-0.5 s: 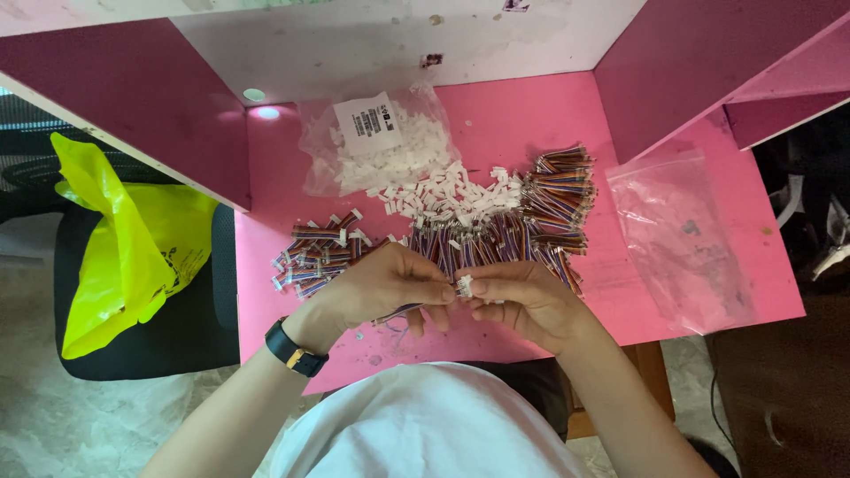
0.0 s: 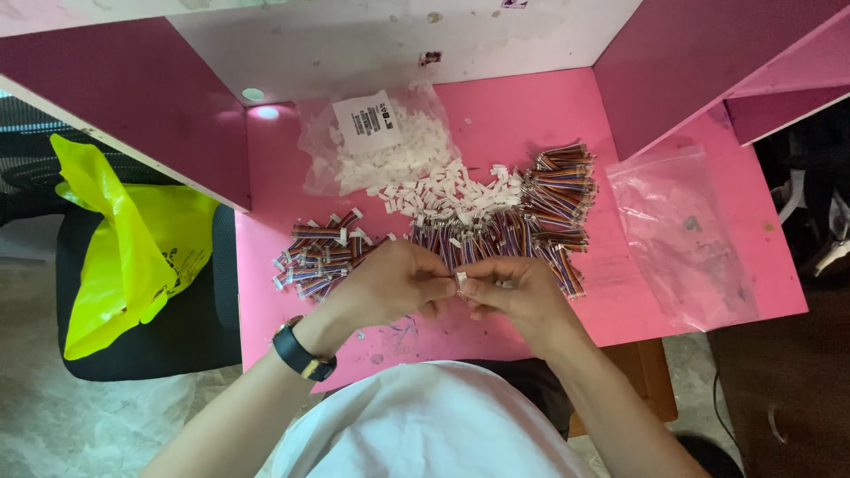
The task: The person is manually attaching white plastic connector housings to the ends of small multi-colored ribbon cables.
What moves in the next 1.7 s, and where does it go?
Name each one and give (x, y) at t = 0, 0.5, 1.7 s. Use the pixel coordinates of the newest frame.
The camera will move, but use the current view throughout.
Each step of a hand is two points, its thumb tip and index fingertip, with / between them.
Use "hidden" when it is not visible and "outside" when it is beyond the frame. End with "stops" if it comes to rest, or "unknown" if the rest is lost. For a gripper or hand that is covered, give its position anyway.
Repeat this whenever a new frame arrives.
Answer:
multi-colored ribbon cable: (428, 281) (431, 278) (374, 254)
left hand: (448, 286)/(452, 297) (441, 285)/(439, 302) (381, 264)/(379, 236)
right hand: (464, 289)/(460, 272) (460, 287)/(457, 274) (546, 310)/(554, 299)

